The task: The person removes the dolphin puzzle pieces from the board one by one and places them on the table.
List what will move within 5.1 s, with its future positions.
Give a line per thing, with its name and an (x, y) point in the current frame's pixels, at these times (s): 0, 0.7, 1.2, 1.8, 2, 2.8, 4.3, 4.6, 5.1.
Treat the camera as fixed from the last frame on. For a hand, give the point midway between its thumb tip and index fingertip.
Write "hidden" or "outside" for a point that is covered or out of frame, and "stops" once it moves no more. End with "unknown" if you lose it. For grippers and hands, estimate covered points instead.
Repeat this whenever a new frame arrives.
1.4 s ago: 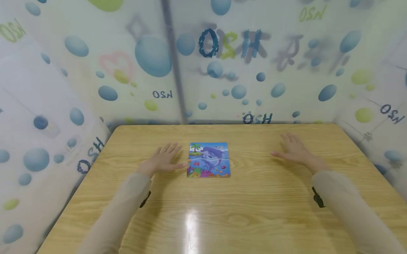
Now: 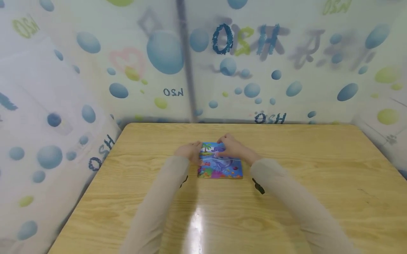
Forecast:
palm tree corner puzzle piece: (207, 148) (207, 148) (209, 147) (221, 145) (231, 144) (250, 145) stops
right hand: (213, 149) (206, 150) (205, 148) (219, 142) (228, 141) (247, 142) (244, 143) (234, 140) (217, 147)

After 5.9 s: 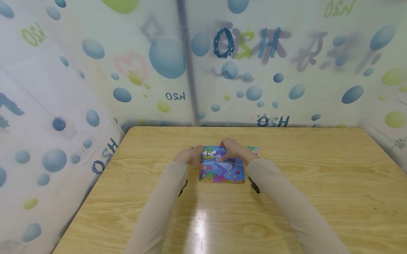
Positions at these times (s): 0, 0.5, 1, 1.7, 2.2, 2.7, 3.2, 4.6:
dolphin head puzzle piece: (220, 151) (220, 151) (220, 150) (229, 149) (238, 149) (250, 148) (263, 148) (272, 151)
right hand: (216, 153) (216, 152) (218, 149) (227, 148) (236, 148) (246, 147) (258, 148) (271, 147)

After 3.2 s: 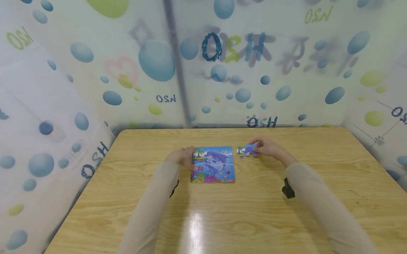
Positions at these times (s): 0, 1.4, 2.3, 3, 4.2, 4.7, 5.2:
dolphin head puzzle piece: (251, 148) (261, 151) stops
right hand: (248, 148) (260, 147) (244, 142) (223, 148) (219, 154) (219, 150) (224, 147)

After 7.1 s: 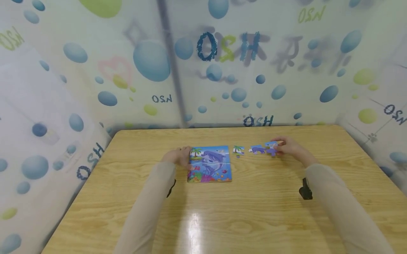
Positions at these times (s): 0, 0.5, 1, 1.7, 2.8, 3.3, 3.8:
right hand: (269, 145) (277, 145) (279, 145) (264, 140) (213, 145) (199, 152) (195, 161)

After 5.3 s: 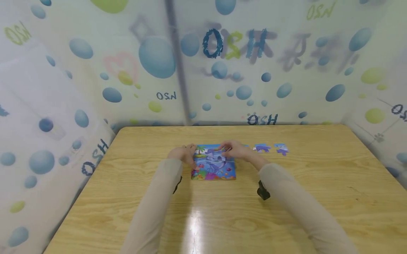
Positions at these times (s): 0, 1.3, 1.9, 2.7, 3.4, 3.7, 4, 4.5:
blue water edge puzzle piece: (219, 155) (245, 163) stops
right hand: (217, 152) (246, 159) (239, 151) (210, 151) (207, 159) stops

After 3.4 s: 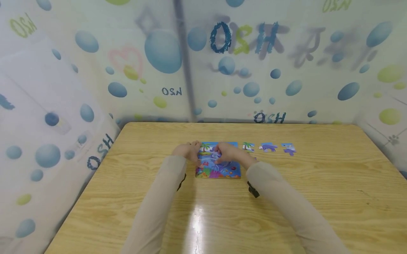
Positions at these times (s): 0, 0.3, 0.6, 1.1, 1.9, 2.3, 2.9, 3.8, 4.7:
dolphin body puzzle piece: (216, 159) (216, 158) (216, 158) (217, 156) (220, 155) (226, 153) (246, 154) (270, 158) (273, 163)
right hand: (212, 157) (212, 157) (211, 157) (211, 156) (216, 152) (224, 151) (242, 150) (269, 155) (273, 159)

